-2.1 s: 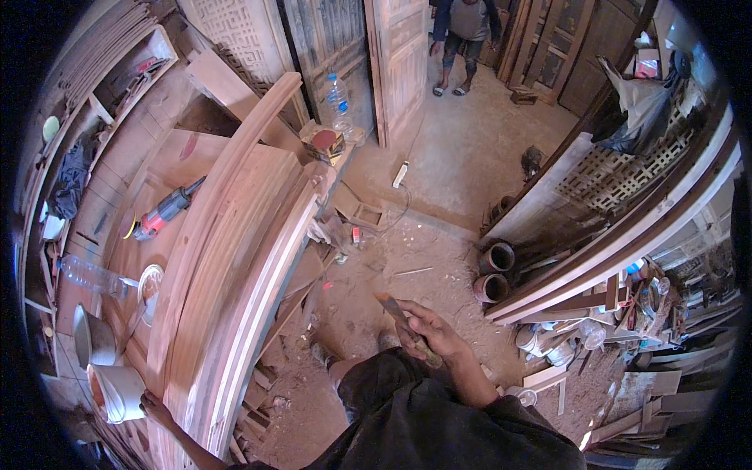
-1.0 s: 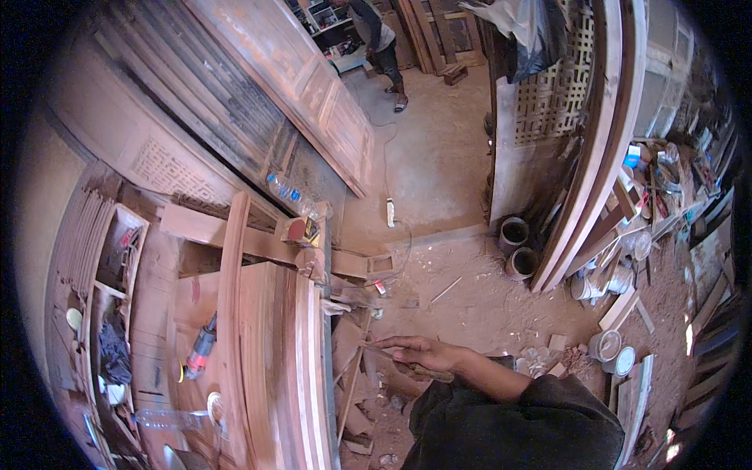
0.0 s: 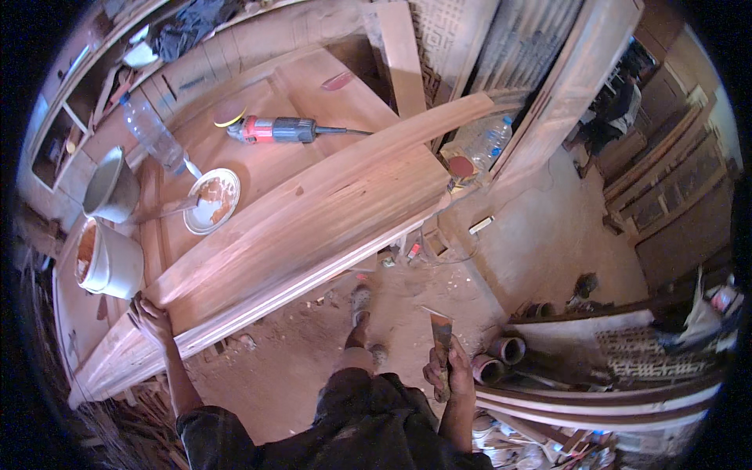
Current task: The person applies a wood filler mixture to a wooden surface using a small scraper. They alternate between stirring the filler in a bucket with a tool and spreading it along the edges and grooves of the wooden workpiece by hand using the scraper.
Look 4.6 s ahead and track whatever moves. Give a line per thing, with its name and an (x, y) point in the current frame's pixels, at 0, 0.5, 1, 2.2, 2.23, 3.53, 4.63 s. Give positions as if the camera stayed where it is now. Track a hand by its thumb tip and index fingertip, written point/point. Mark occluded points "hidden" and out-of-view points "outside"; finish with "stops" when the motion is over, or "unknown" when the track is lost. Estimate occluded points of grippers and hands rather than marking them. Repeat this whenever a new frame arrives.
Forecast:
small metal putty scraper: (442, 347) (422, 207) (387, 180) (399, 184) (400, 182) (384, 168) (402, 150)
long narrow wooden plank: (264, 215) (281, 263) (299, 277) stops
left hand: (144, 300)/(139, 293) (149, 320)/(143, 312) stops
right hand: (454, 349)/(434, 335) (414, 208)/(417, 196) (392, 194)/(389, 174) (416, 196)/(401, 175) (415, 194)/(399, 173) (404, 176)/(381, 164) (418, 156)/(395, 142)

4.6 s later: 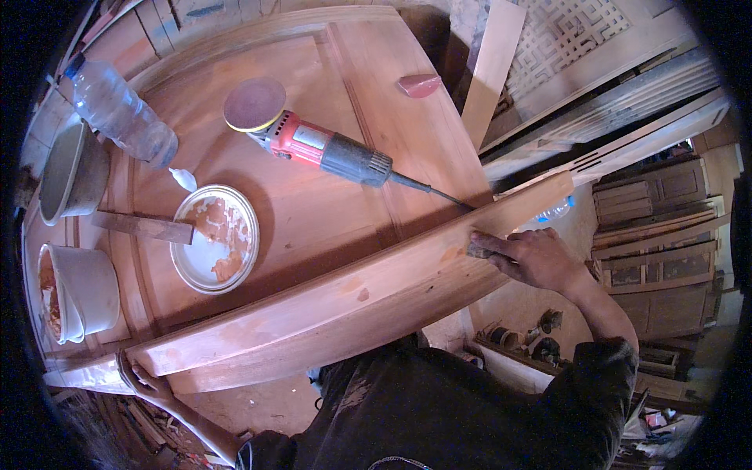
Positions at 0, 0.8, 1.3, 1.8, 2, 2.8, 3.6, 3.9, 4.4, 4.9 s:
small metal putty scraper: (484, 247) (475, 249) (482, 257) (488, 245) (515, 244) (420, 319) (418, 324) (438, 329) (411, 309) (477, 295)
long narrow wooden plank: (308, 308) (315, 304) (314, 306) (307, 309) (309, 310) (302, 254) (266, 240) (256, 246) (251, 245) (249, 256)
left hand: (131, 365)/(120, 352) (132, 365)/(121, 353) (135, 364)/(123, 353) (130, 365)/(120, 353) (131, 364)/(121, 352) (122, 350)/(114, 339) (123, 350)/(114, 336) (123, 348)/(115, 336) stops
right hand: (499, 263)/(481, 232) (491, 267)/(474, 236) (493, 272)/(485, 244) (501, 260)/(488, 236) (523, 265)/(515, 237) (423, 324)/(416, 330) (417, 328)/(416, 322) (437, 335)/(427, 335) (419, 309)/(408, 326) (488, 303)/(484, 297)

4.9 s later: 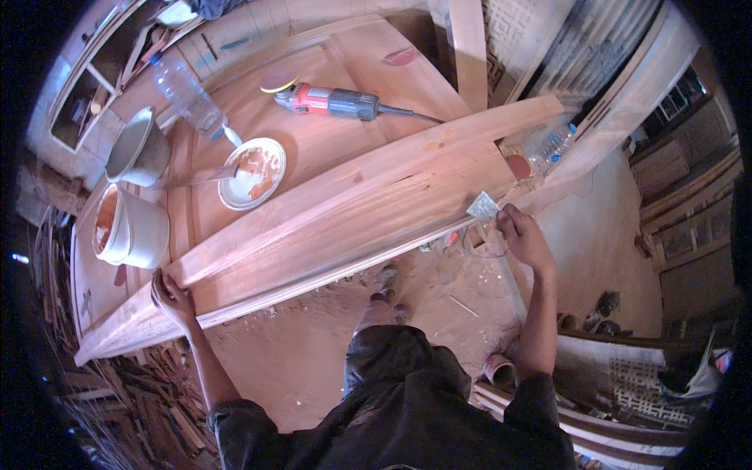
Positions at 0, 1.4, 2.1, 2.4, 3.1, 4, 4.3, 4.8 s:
small metal putty scraper: (489, 211) (254, 200) (126, 207) (113, 200) hidden (121, 225) (119, 204) (115, 202)
long narrow wooden plank: (286, 209) (186, 282) (143, 310) (149, 307) (160, 310) stops
left hand: (166, 276)/(158, 269) (189, 279)/(182, 276) (150, 332)/(145, 330) (146, 321)/(144, 317) (148, 340)/(152, 333) stops
right hand: (500, 215)/(499, 217) (259, 198)/(273, 198) (145, 200)/(121, 201) (119, 202)/(109, 195) (132, 225)/(135, 223) (123, 228)/(129, 223) (118, 196)/(122, 190) (119, 202)/(117, 196)

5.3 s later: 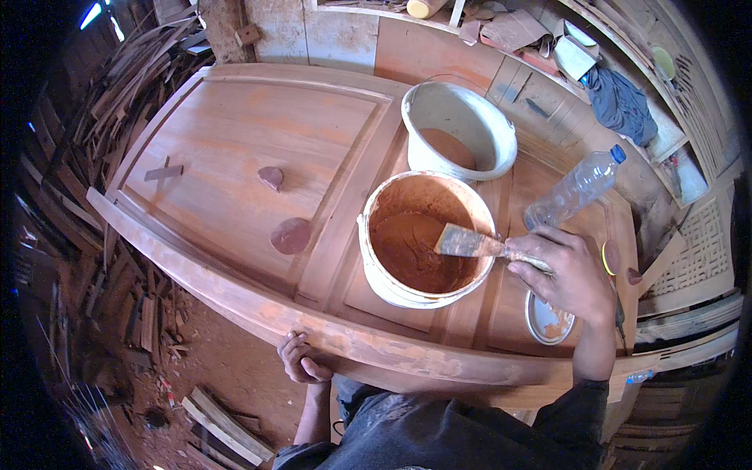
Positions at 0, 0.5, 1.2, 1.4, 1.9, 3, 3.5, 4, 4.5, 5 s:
small metal putty scraper: (488, 247) (493, 246) (489, 239) (487, 241) (501, 250) (469, 380) (471, 381) (482, 384) (476, 376) (565, 393)
long narrow wooden plank: (353, 341) (355, 342) (359, 342) (358, 343) (363, 341) (400, 359) (392, 357) (392, 360) (384, 361) (407, 367)
left hand: (304, 358)/(308, 349) (303, 358)/(306, 348) (304, 356)/(306, 348) (304, 355)/(306, 348) (301, 355)/(303, 346) (277, 318)/(277, 300) (273, 314)/(273, 298) (271, 314)/(271, 300) stops
right hand: (515, 271)/(509, 250) (518, 265)/(515, 249) (519, 252)/(513, 246) (518, 249)/(510, 243) (523, 272)/(511, 251) (455, 408)/(471, 382) (473, 405)/(473, 379) (480, 411)/(487, 380) (486, 403)/(476, 374) (556, 410)/(567, 384)

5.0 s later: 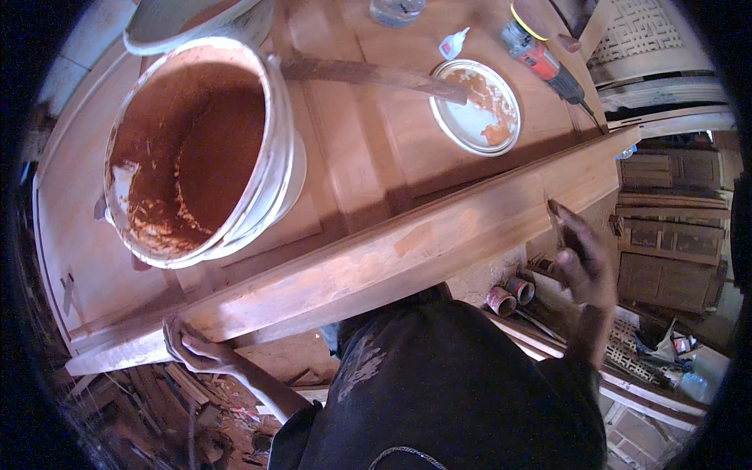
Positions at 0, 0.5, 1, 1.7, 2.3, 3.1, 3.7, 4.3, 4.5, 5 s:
small metal putty scraper: (556, 223) (482, 233) (503, 228) (487, 234) (504, 240) (468, 266) (495, 337) (464, 391) (446, 365) (378, 287)
long narrow wooden plank: (347, 269) (353, 264) (357, 265) (368, 257) (353, 269) (320, 278) (301, 274) (284, 283) (286, 284) (305, 272)
left hand: (181, 340)/(174, 319) (175, 341)/(166, 321) (174, 341)/(164, 321) (172, 343)/(163, 323) (177, 340)/(166, 322) (179, 343)/(174, 328) (266, 327)/(226, 308) (372, 300)/(382, 268) (387, 373)/(399, 351) (257, 314)/(220, 279)
right hand: (555, 255)/(553, 206) (480, 263)/(490, 228) (517, 251)/(499, 215) (513, 270)/(490, 228) (511, 264)/(506, 225) (462, 287)/(469, 249) (498, 332)/(507, 294) (471, 383)/(478, 351) (449, 358)/(461, 322) (370, 300)/(387, 272)

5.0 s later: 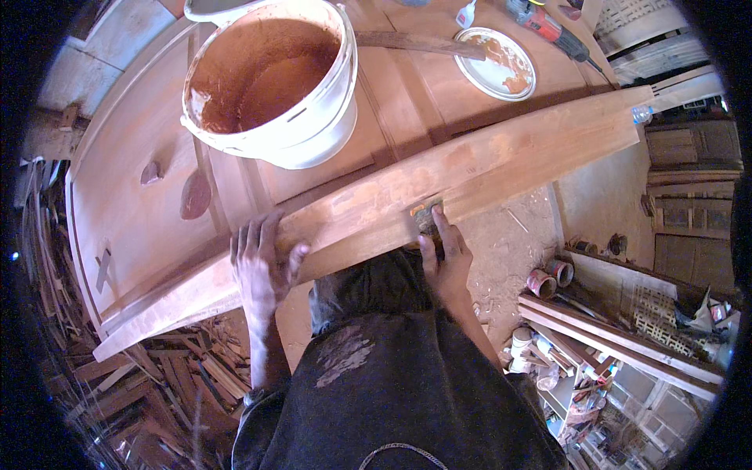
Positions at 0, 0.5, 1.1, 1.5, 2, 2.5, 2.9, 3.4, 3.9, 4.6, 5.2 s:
small metal putty scraper: (429, 221) (423, 225) (478, 203) (431, 221) (429, 215) (441, 218) (457, 220) (485, 192) (409, 225) (456, 200) (460, 255)
long narrow wooden plank: (358, 208) (363, 211) (362, 210) (360, 210) (361, 209) (358, 207) (359, 209) (353, 211) (344, 223) (329, 228) (318, 235)
left hand: (310, 247)/(275, 213) (318, 256)/(277, 219) (316, 255)/(277, 218) (316, 254)/(277, 219) (312, 253)/(277, 220) (314, 249)/(276, 215) (315, 252)/(278, 217) (300, 268)/(264, 229) (214, 252)/(212, 244) (216, 258)/(212, 251) (214, 260)/(214, 255)
right hand: (421, 236)/(436, 205) (418, 251)/(428, 218) (486, 232)/(479, 195) (421, 241)/(436, 206) (453, 244)/(425, 207) (472, 246)/(436, 214) (480, 244)/(457, 205) (511, 213)/(481, 178) (404, 250)/(415, 206) (479, 223)/(446, 184) (470, 264)/(450, 226)

